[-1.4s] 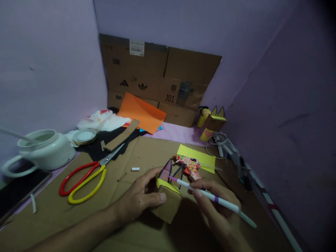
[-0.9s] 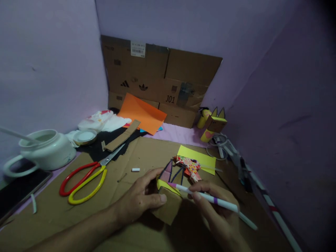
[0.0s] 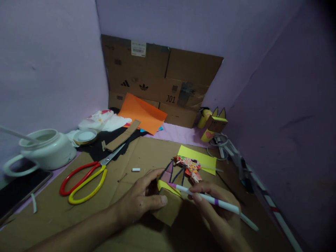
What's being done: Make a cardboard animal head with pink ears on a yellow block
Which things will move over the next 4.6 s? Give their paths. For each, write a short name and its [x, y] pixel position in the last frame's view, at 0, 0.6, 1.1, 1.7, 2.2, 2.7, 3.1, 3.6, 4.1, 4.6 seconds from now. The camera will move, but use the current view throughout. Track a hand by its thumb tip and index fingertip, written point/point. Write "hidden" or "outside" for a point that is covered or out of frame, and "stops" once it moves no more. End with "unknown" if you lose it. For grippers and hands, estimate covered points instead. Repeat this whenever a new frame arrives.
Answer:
cardboard animal head with pink ears: [169, 196] [169, 196] [169, 197] [170, 197] [169, 198] [170, 198] [166, 188] [164, 197] stops
white marker with pink tip: [204, 197] [199, 197] [199, 196] [201, 195] [204, 192] [204, 193] [226, 180] [188, 181] [198, 180] [211, 186]
left hand: [168, 201]/[172, 173] [168, 202]/[172, 173] [168, 203]/[173, 172] [168, 203]/[172, 173] [169, 202]/[172, 173] [168, 202]/[172, 173] [165, 191]/[166, 167] [165, 206]/[170, 174] [167, 204]/[170, 182] [166, 205]/[171, 184]
right hand: [194, 193]/[189, 195] [191, 195]/[187, 193] [189, 194]/[186, 191] [193, 192]/[190, 189] [195, 190]/[191, 186] [196, 190]/[192, 186] [212, 173]/[208, 164] [171, 206]/[175, 170] [189, 183]/[187, 168] [205, 183]/[201, 181]

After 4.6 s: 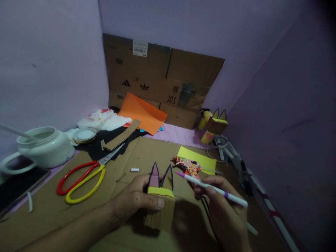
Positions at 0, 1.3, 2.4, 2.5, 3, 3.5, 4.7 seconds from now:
white marker with pink tip: [212, 188] [202, 192] [199, 198] [201, 191] [202, 187] [203, 189] [199, 196]
left hand: [165, 208]/[170, 185] [164, 204]/[168, 179] [166, 204]/[169, 179] [166, 205]/[170, 179] [168, 207]/[172, 185] [168, 206]/[173, 180] [167, 208]/[170, 187]
right hand: [205, 186]/[201, 183] [193, 187]/[190, 189] [191, 191]/[187, 196] [194, 187]/[189, 190] [195, 186]/[190, 186] [197, 186]/[192, 186] [193, 191]/[187, 196]

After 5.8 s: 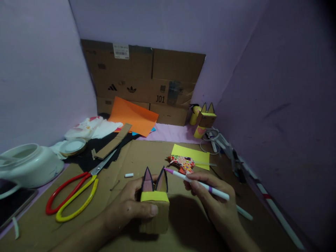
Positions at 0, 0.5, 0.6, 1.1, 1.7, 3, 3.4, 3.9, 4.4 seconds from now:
white marker with pink tip: [197, 183] [196, 189] [197, 188] [200, 185] [198, 179] [196, 190] [195, 189] [199, 184] [198, 186]
left hand: [159, 213]/[164, 191] [158, 213]/[164, 186] [159, 213]/[164, 188] [154, 214]/[164, 189] [153, 210]/[163, 182] [154, 212]/[163, 183] [154, 212]/[163, 185] [152, 213]/[163, 183] [152, 215]/[163, 188]
right hand: [189, 182]/[184, 182] [189, 185]/[185, 189] [190, 184]/[186, 188] [196, 181]/[190, 183] [197, 179]/[193, 176] [191, 186]/[187, 191] [190, 185]/[186, 191] [194, 181]/[190, 184] [194, 184]/[190, 185]

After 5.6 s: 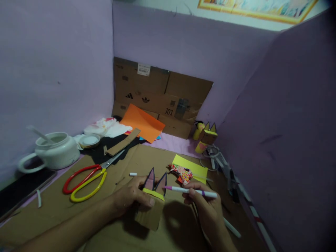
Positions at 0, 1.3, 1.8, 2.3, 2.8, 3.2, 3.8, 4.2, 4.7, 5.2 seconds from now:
white marker with pink tip: [190, 191] [189, 191] [192, 190] [193, 189] [193, 190] [195, 190] [200, 193] [196, 193] [195, 196] [193, 196]
left hand: [153, 207]/[163, 190] [153, 207]/[164, 190] [155, 207]/[165, 191] [155, 204]/[164, 190] [155, 205]/[162, 190] [156, 208]/[166, 190] [161, 208]/[167, 191] [161, 209]/[167, 192] stops
right hand: [188, 188]/[184, 188] [186, 188]/[182, 191] [191, 188]/[187, 188] [192, 186]/[188, 187] [192, 188]/[188, 188] [195, 187]/[190, 186] [195, 190]/[192, 187] [190, 191]/[188, 188] [190, 193]/[186, 194] [189, 191]/[185, 192]

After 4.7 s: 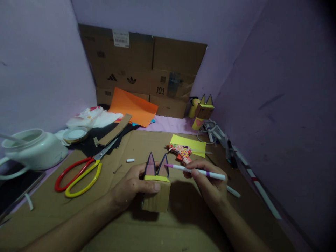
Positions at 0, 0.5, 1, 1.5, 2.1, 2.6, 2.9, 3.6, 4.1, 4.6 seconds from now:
right hand: [190, 169]/[186, 170] [189, 167]/[185, 168] [190, 166]/[186, 165] [189, 167]/[185, 167] [186, 169]/[182, 171] [187, 166]/[184, 168] [187, 167]/[184, 171] [191, 162]/[187, 165] [191, 164]/[187, 167] [189, 165]/[187, 170]

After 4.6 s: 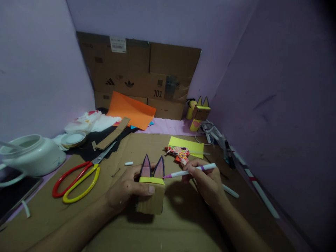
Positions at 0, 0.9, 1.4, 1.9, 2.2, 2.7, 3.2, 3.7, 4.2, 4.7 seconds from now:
white marker with pink tip: [189, 172] [192, 164] [191, 164] [189, 165] [187, 168] [189, 169] [189, 165] [183, 175] [185, 172] [186, 172]
right hand: [187, 166]/[184, 172] [189, 162]/[185, 162] [189, 162]/[185, 162] [187, 164]/[183, 164] [185, 166]/[182, 168] [186, 168]/[184, 167] [193, 161]/[187, 163] [182, 171]/[180, 174] [183, 169]/[180, 171] [184, 169]/[182, 171]

